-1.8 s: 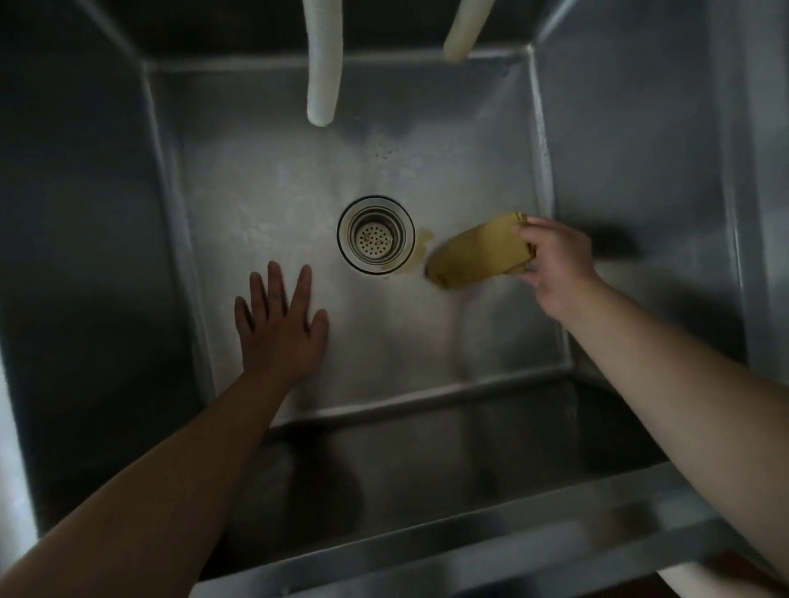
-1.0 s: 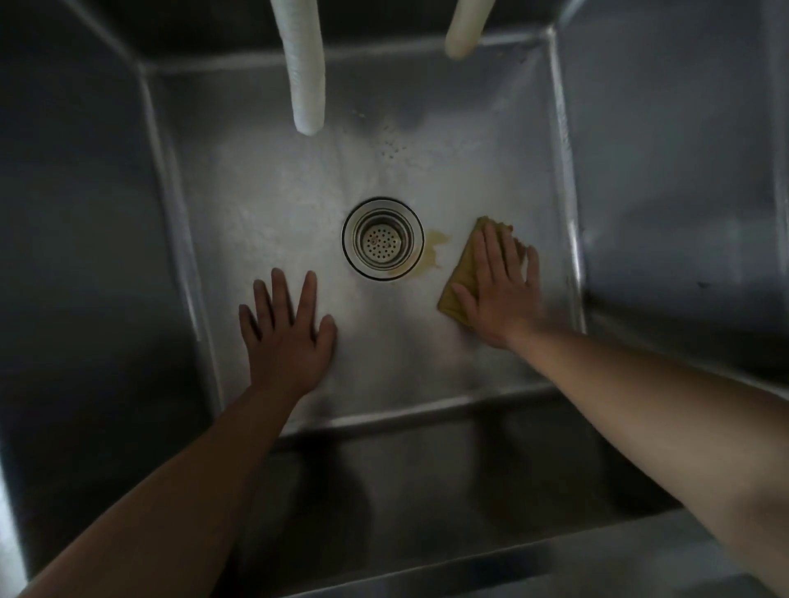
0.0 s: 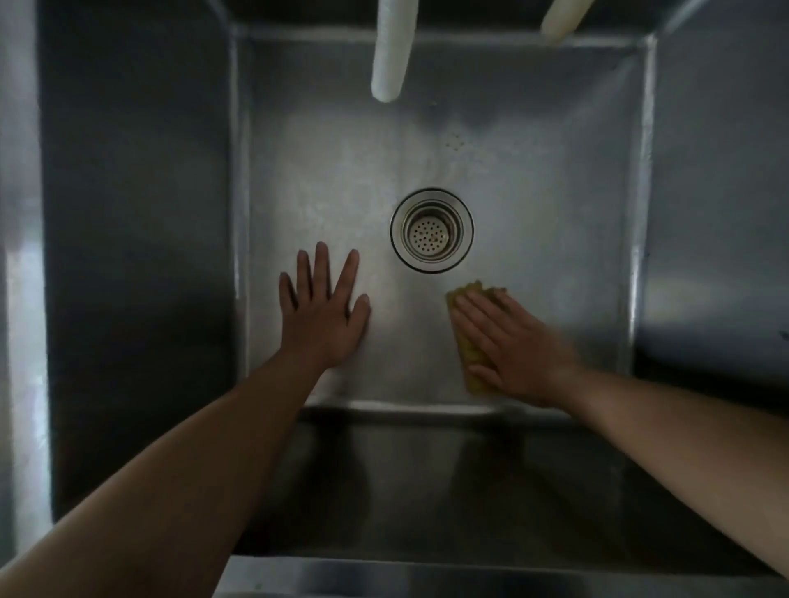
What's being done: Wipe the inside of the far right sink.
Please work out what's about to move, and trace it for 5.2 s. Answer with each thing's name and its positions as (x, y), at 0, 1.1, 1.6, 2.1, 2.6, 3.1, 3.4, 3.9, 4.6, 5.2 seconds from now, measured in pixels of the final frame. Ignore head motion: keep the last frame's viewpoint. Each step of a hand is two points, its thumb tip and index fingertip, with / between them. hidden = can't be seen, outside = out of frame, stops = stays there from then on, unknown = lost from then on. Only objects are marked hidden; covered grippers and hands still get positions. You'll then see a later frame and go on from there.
olive-yellow folded rag: (475, 337) (371, 183) (498, 140) (650, 111) (632, 127) (577, 126) (511, 61) (655, 35) (662, 234) (586, 396)
left hand: (364, 295)/(350, 251) (346, 293)/(319, 249) (349, 288)/(326, 235) (510, 253)/(523, 209) (584, 205)/(587, 159) (553, 194)/(514, 140) (519, 106)/(457, 80) (650, 90)/(623, 45) (628, 284)/(633, 238) (537, 417)/(573, 400)
right hand: (470, 363)/(463, 306) (357, 184)/(390, 129) (487, 130)/(523, 77) (750, 117)/(744, 60) outside outside outside outside outside (660, 502)/(651, 495)

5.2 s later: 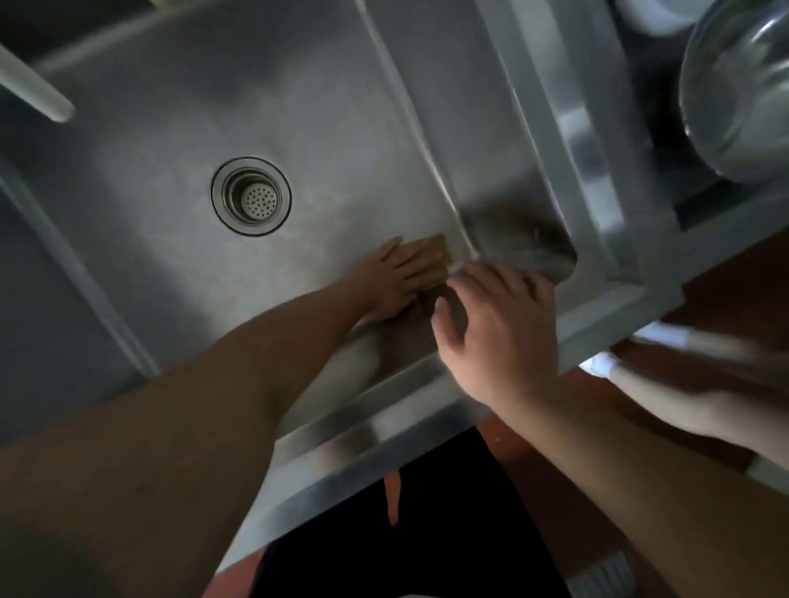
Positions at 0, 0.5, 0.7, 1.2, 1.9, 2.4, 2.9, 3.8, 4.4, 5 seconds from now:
olive-yellow folded rag: (427, 259) (292, 303) (287, 309) (198, 404) (192, 381) (264, 388) (115, 463) (190, 309) outside outside
left hand: (415, 295)/(437, 267) (293, 344)/(314, 307) (304, 340)/(317, 307) outside (29, 552)/outside (48, 549)/outside (51, 550)/outside (49, 552)/outside outside outside/(120, 525)
right hand: (448, 299)/(457, 298) (464, 300)/(466, 309) (461, 302)/(469, 310) (440, 302)/(452, 297) (256, 340)/(232, 322) (362, 309)/(323, 327) (194, 408)/(187, 402) (240, 221)/(244, 210) outside (235, 507)/(231, 451)

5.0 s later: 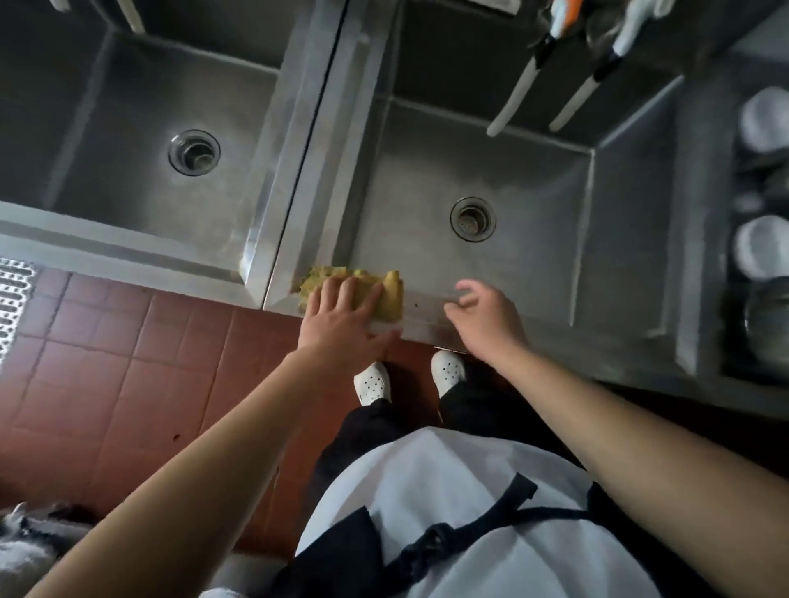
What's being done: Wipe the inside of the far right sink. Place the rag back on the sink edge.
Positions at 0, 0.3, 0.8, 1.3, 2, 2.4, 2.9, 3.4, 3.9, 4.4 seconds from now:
olive-yellow folded rag: (353, 292) (392, 298) (572, 348) (761, 393) outside outside (326, 462) outside outside hidden
left hand: (401, 327)/(380, 281) (421, 348)/(396, 289) (545, 380)/(517, 317) (668, 410)/(655, 348) (663, 406)/(672, 391) (688, 363)/(675, 348) (301, 335)/(304, 291) outside outside outside
right hand: (451, 307)/(456, 288) (550, 361)/(561, 337) (597, 391)/(596, 353) (699, 436)/(700, 393) (734, 419)/(732, 379) (782, 417)/(725, 346) (395, 363)/(388, 332) outside outside outside

